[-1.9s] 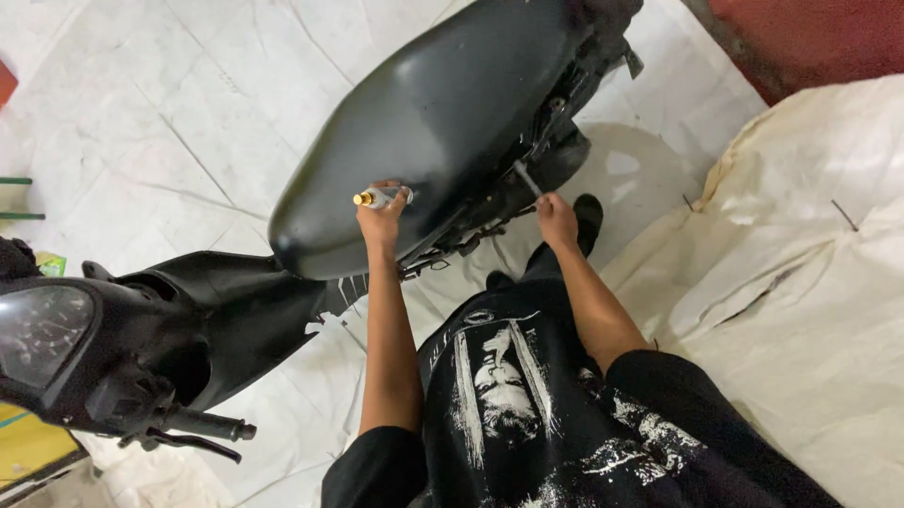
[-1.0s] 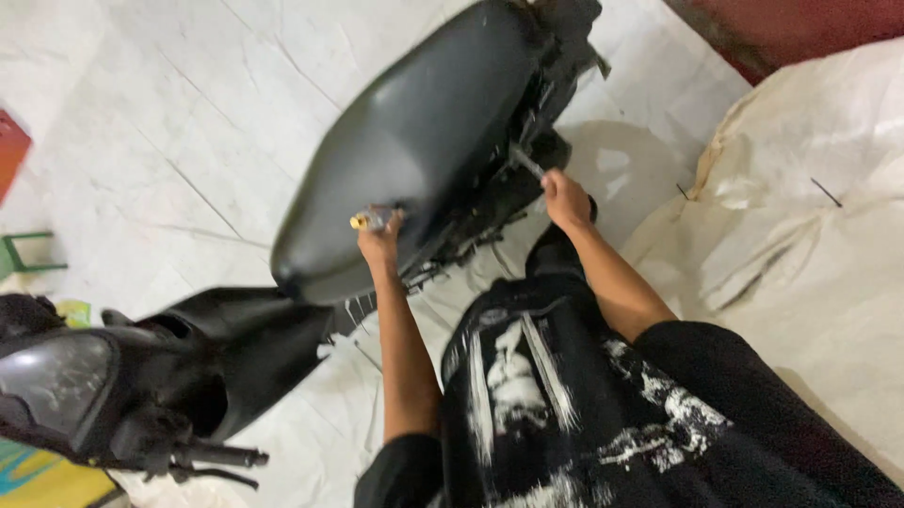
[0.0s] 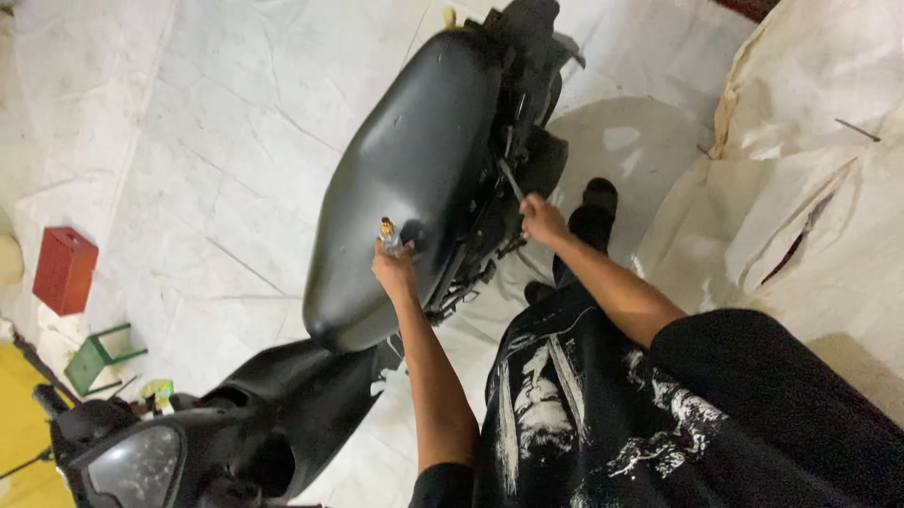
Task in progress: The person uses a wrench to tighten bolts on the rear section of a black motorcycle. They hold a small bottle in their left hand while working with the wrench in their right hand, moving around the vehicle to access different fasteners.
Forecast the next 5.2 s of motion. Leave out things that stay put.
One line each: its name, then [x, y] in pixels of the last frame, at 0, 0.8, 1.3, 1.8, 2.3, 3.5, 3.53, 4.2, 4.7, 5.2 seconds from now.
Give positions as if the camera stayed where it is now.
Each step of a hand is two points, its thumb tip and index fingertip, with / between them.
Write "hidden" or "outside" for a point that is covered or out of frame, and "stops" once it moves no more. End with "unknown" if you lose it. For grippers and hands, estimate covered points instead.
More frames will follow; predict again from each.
small clear spray bottle with gold nozzle: [390, 237] [400, 227] [398, 224] [391, 229] [399, 223] [394, 238] [394, 240] [399, 248] stops
slim gray wrench-like tool: [513, 183] [514, 171] [522, 152] [518, 167] [521, 152] [533, 143] [530, 151] [521, 168] [525, 154] [525, 151]
right hand: [525, 204]/[521, 214] [525, 191]/[530, 198] [542, 163]/[544, 171] [537, 184]/[541, 193] [539, 165]/[540, 177] [553, 158]/[556, 163] [551, 163]/[555, 169] [543, 178]/[552, 183] [543, 168]/[549, 172] [542, 166]/[551, 172]

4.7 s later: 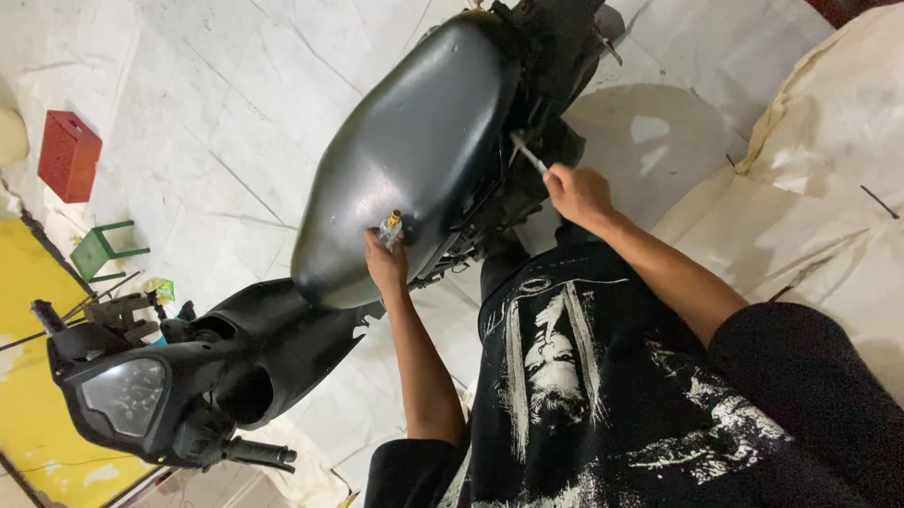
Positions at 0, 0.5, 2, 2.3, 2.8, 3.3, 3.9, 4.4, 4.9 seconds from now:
slim gray wrench-like tool: [533, 158] [533, 155] [531, 160] [528, 157] [532, 150] [523, 171] [528, 166] [541, 155] [548, 142]

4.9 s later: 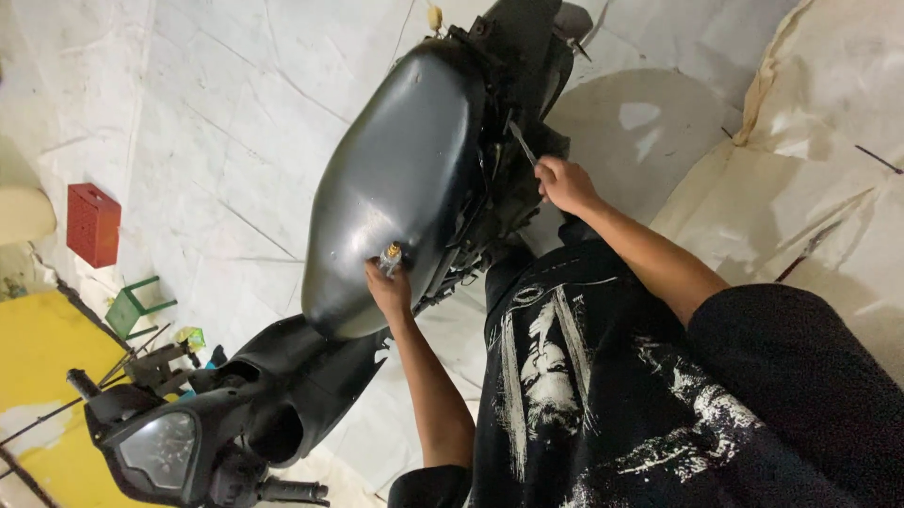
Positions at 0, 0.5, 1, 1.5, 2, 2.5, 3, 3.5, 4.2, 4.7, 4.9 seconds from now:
small clear spray bottle with gold nozzle: [391, 260] [388, 261] [393, 174] [354, 131] [352, 120] [353, 116] [356, 114] [356, 108] [363, 112] stops
slim gray wrench-like tool: [525, 147] [514, 175] [501, 169] [496, 173] [489, 194] [496, 176] [500, 190] [496, 181] [499, 183] [508, 175] [502, 189]
left hand: [398, 268]/[382, 260] [397, 264]/[377, 257] [428, 167]/[393, 160] [387, 129]/[369, 139] [388, 120]/[383, 136] [392, 126]/[384, 138] [394, 123]/[381, 136] [397, 120]/[377, 125] [397, 120]/[382, 129] stops
right hand: [538, 169]/[537, 171] [517, 192]/[512, 203] [495, 184]/[487, 195] [490, 191]/[481, 203] [480, 211]/[468, 223] [487, 189]/[475, 202] [497, 225]/[478, 229] [493, 200]/[482, 205] [498, 205]/[484, 213] [507, 196]/[496, 203] [502, 208]/[493, 219]

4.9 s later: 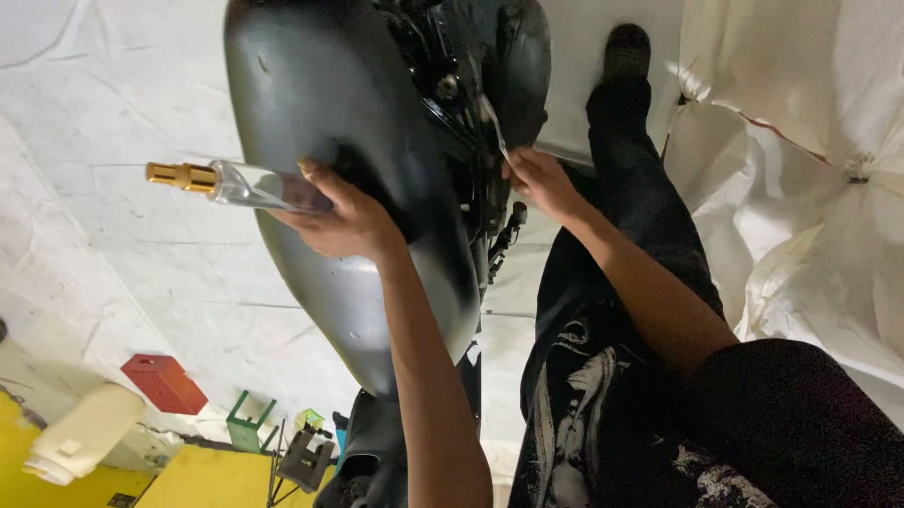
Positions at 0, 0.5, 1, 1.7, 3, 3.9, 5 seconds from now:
slim gray wrench-like tool: [497, 131] [492, 128] [492, 137] [486, 93] [465, 77] [468, 55] [481, 84]
right hand: [512, 154]/[510, 176] [508, 158]/[503, 170] [510, 166]/[504, 185] [511, 125]/[501, 148] [495, 108]/[494, 132] [488, 105]/[483, 121] [496, 120]/[489, 144]

